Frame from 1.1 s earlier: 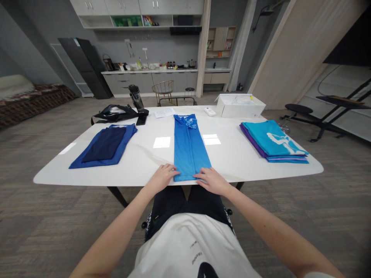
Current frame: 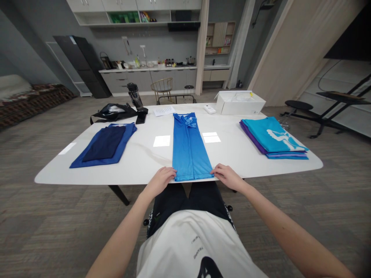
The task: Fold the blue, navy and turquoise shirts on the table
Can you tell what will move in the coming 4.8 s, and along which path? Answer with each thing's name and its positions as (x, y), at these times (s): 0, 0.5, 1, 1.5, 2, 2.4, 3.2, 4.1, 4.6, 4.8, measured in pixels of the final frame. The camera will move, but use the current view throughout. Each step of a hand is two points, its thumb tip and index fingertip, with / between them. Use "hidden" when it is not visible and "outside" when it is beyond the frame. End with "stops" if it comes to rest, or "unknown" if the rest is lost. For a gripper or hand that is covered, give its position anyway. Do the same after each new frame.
bright blue shirt with white and yellow logos: (189, 144) (190, 143) (189, 136) (188, 137) (188, 133) (187, 131) (187, 128) (186, 128) (186, 122) (185, 123)
left hand: (173, 177)/(177, 178) (174, 179)/(178, 178) (176, 154)/(179, 156) (181, 141)/(180, 142) (178, 132)/(179, 133) (178, 126)/(180, 126) (176, 112)/(176, 107) (186, 122)/(184, 119) (187, 129)/(187, 126) (186, 134)/(185, 129)
right hand: (216, 174)/(210, 174) (215, 174)/(209, 173) (211, 157)/(208, 160) (200, 142)/(202, 145) (200, 132)/(202, 132) (197, 125)/(198, 126) (193, 111)/(194, 109) (187, 121)/(188, 118) (188, 129)/(188, 126) (191, 131)/(192, 127)

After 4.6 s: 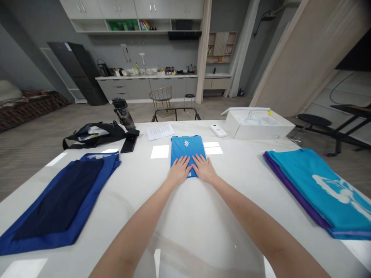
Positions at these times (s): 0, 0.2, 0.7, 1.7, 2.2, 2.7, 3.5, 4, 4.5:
bright blue shirt with white and yellow logos: (189, 154) (189, 156) (190, 163) (192, 189) (192, 185) (192, 184) (192, 184) (207, 190) outside
left hand: (192, 166)/(190, 158) (190, 173)/(187, 163) (178, 177)/(180, 178) (178, 175)/(179, 167) (177, 165)/(176, 160) (174, 157)/(171, 151) (178, 154)/(178, 153) (193, 151)/(193, 149) (312, 167)/(312, 160)
right hand: (192, 165)/(192, 157) (197, 170)/(198, 160) (208, 177)/(206, 176) (203, 170)/(205, 163) (202, 162)/(205, 158) (199, 155)/(202, 155) (198, 159)/(199, 158) (228, 160)/(226, 157) outside

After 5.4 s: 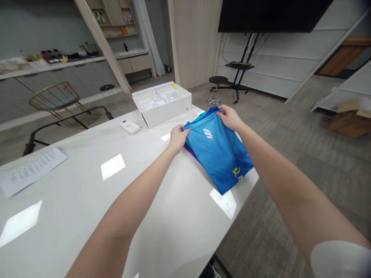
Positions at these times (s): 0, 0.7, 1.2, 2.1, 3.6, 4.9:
bright blue shirt with white and yellow logos: (220, 148) (208, 143) (205, 142) stops
navy shirt with patterned shoulders: outside outside outside outside outside (70, 253)
left hand: (190, 130)/(188, 130) (187, 139)/(188, 132) (147, 173)/(152, 172) outside outside (48, 276)/(66, 254)
right hand: (217, 113)/(216, 111) (205, 123)/(205, 118) (152, 163)/(152, 164) outside (73, 219)/(78, 217) (85, 261)/(99, 244)

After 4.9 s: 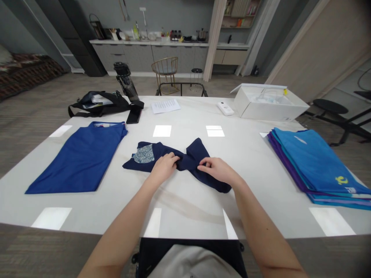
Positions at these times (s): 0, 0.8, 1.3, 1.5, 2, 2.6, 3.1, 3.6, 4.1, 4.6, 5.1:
navy shirt with patterned shoulders: (182, 161) (188, 162) (180, 168) (179, 175) (183, 174) (187, 176) (187, 176) (188, 178) (187, 179) (189, 176) (188, 174)
left hand: (174, 163)/(180, 160) (186, 162)/(188, 156) (166, 175)/(167, 177) (176, 161)/(171, 160) (173, 154)/(174, 155) (172, 158)/(168, 152) (164, 149)/(162, 149) (165, 154)/(161, 141) (168, 158)/(168, 149) (167, 157)/(161, 148) (177, 150)/(172, 142)
right hand: (200, 171)/(202, 169) (200, 166)/(202, 156) (185, 193)/(184, 189) (187, 171)/(188, 167) (200, 163)/(198, 165) (199, 161)/(201, 158) (205, 162)/(209, 167) (206, 156)/(207, 153) (210, 154)/(210, 157) (236, 147)/(236, 149) (205, 148)/(208, 143)

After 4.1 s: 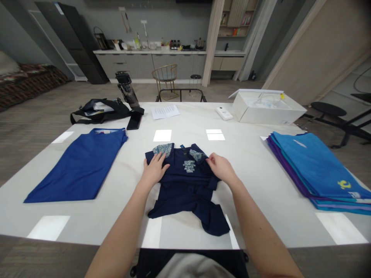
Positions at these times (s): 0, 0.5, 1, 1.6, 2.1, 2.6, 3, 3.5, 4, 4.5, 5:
navy shirt with patterned shoulders: (186, 185) (188, 182) (188, 181) (193, 166) (192, 164) (191, 163) (191, 159) (192, 157) (192, 154) (193, 160) (195, 167)
left hand: (168, 164)/(167, 154) (167, 162)/(160, 153) (177, 155)/(172, 147) (177, 135)/(172, 129) (178, 132)/(173, 126) (177, 127)/(173, 122) (176, 124)/(173, 121) (190, 136)/(186, 131) (201, 173)/(200, 169) (178, 196)/(188, 194) (161, 215)/(168, 210)
right hand: (210, 159)/(210, 161) (236, 151)/(236, 153) (205, 153)/(208, 148) (198, 135)/(203, 130) (201, 125)/(201, 125) (200, 124)/(203, 121) (200, 123)/(202, 120) (200, 131)/(199, 126) (206, 168)/(206, 167) (229, 196)/(225, 195) (244, 213)/(242, 213)

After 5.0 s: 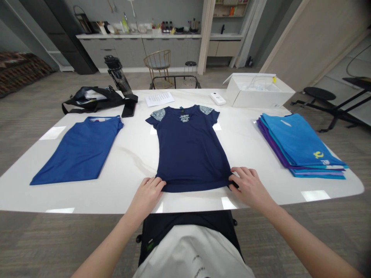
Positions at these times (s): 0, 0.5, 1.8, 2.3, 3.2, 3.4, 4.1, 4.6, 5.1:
navy shirt with patterned shoulders: (188, 147) (188, 151) (188, 161) (187, 162) (197, 161) (196, 162) (190, 159) (189, 162) (185, 163)
left hand: (159, 188)/(165, 184) (147, 200)/(156, 198) (166, 135)/(164, 129) (156, 126)/(155, 127) (202, 110)/(203, 107) (201, 111)/(202, 109) (190, 98)/(190, 97) (186, 118)/(182, 118) (179, 110)/(178, 109)
right hand: (232, 182)/(230, 182) (235, 192)/(228, 188) (212, 136)/(213, 131) (218, 125)/(218, 125) (219, 118)/(220, 118) (219, 118)/(220, 119) (188, 103)/(190, 106) (194, 111)/(190, 106) (193, 108)/(192, 104)

